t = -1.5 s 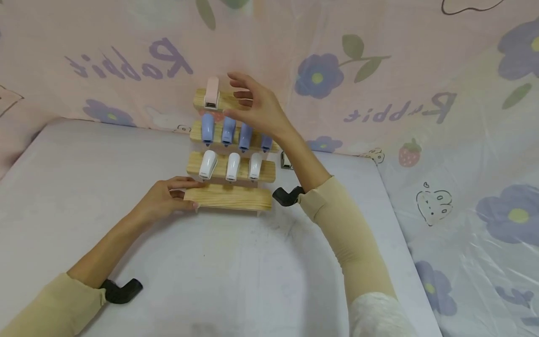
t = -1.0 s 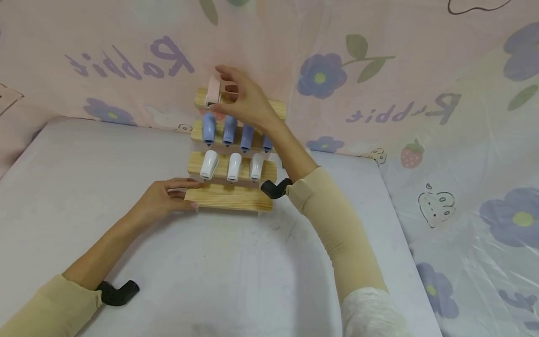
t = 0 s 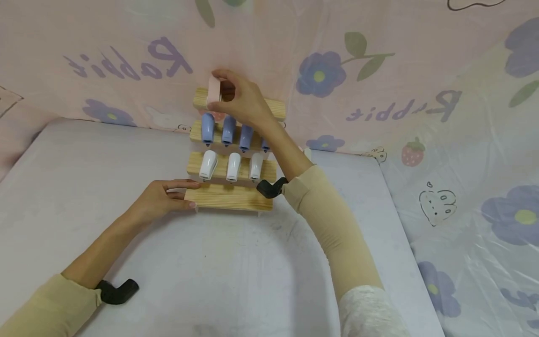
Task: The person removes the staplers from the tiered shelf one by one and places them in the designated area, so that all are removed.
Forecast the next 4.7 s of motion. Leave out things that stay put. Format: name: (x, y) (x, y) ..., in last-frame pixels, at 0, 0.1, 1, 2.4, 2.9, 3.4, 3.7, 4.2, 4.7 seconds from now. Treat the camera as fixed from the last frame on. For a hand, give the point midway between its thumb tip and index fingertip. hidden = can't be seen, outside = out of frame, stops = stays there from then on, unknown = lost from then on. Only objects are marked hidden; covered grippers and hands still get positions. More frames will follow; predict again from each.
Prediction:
pink mini stapler: (214, 90) (216, 90) (254, 97) (304, 122) (312, 137) (318, 148) (319, 153) (320, 161) (316, 162)
right hand: (211, 88) (213, 89) (253, 94) (305, 121) (313, 136) (320, 147) (323, 151) (323, 158) (318, 159)

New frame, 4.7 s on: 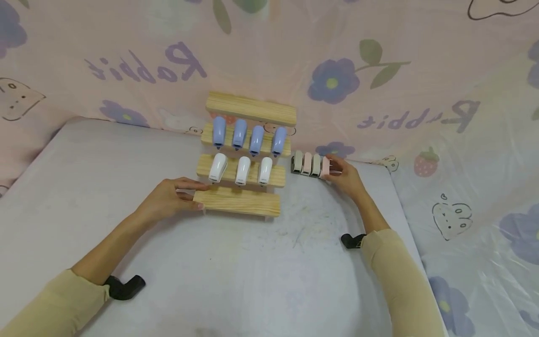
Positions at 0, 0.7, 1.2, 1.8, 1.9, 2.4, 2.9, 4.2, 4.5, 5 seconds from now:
blue mini stapler: (279, 140) (279, 140) (279, 140) (279, 140) (279, 140) (279, 140) (279, 140) (288, 145) (297, 148) (303, 159)
right hand: (327, 165) (327, 164) (330, 157) (319, 153) (318, 153) (303, 146) (288, 143) (290, 145) (300, 149) (306, 159)

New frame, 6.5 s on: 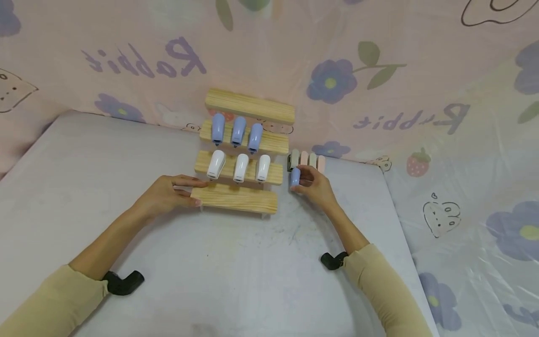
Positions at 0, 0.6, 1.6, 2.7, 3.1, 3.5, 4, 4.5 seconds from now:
right hand: (297, 178) (297, 179) (300, 158) (282, 141) (270, 137) (263, 135) (255, 136) (257, 136)

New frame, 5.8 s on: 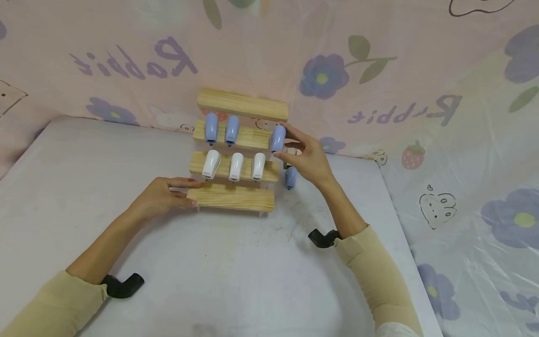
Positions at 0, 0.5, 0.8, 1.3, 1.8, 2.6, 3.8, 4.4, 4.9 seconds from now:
blue mini stapler: (278, 139) (289, 143) (297, 151) (306, 158) (308, 167) (304, 176) (300, 178) (300, 183) (300, 183)
right hand: (280, 138) (291, 143) (300, 150) (308, 158) (310, 167) (307, 176) (306, 176) (310, 162) (301, 154)

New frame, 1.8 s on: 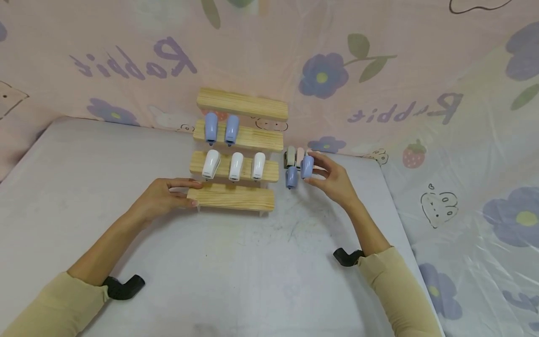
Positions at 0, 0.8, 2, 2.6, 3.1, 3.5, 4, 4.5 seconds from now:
blue mini stapler: (307, 167) (304, 176) (300, 177) (299, 182) stops
right hand: (310, 167) (308, 176) (306, 175) (310, 162) (301, 153) (286, 146) (271, 138) (256, 134)

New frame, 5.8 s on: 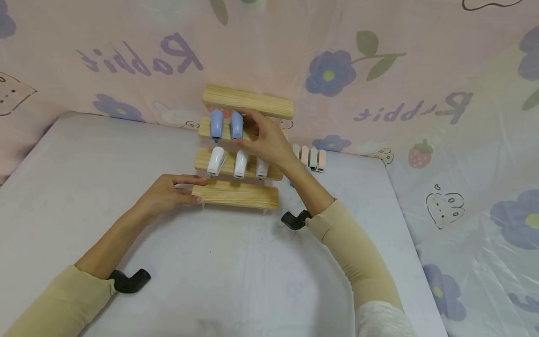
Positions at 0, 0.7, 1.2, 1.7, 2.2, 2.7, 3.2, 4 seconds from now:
blue mini stapler: (237, 125) (246, 130) (258, 133) (275, 137) (288, 142) (302, 148) (312, 158) (320, 171)
right hand: (237, 125) (245, 130) (259, 133) (276, 137) (290, 141) (304, 148) (316, 158) (324, 171)

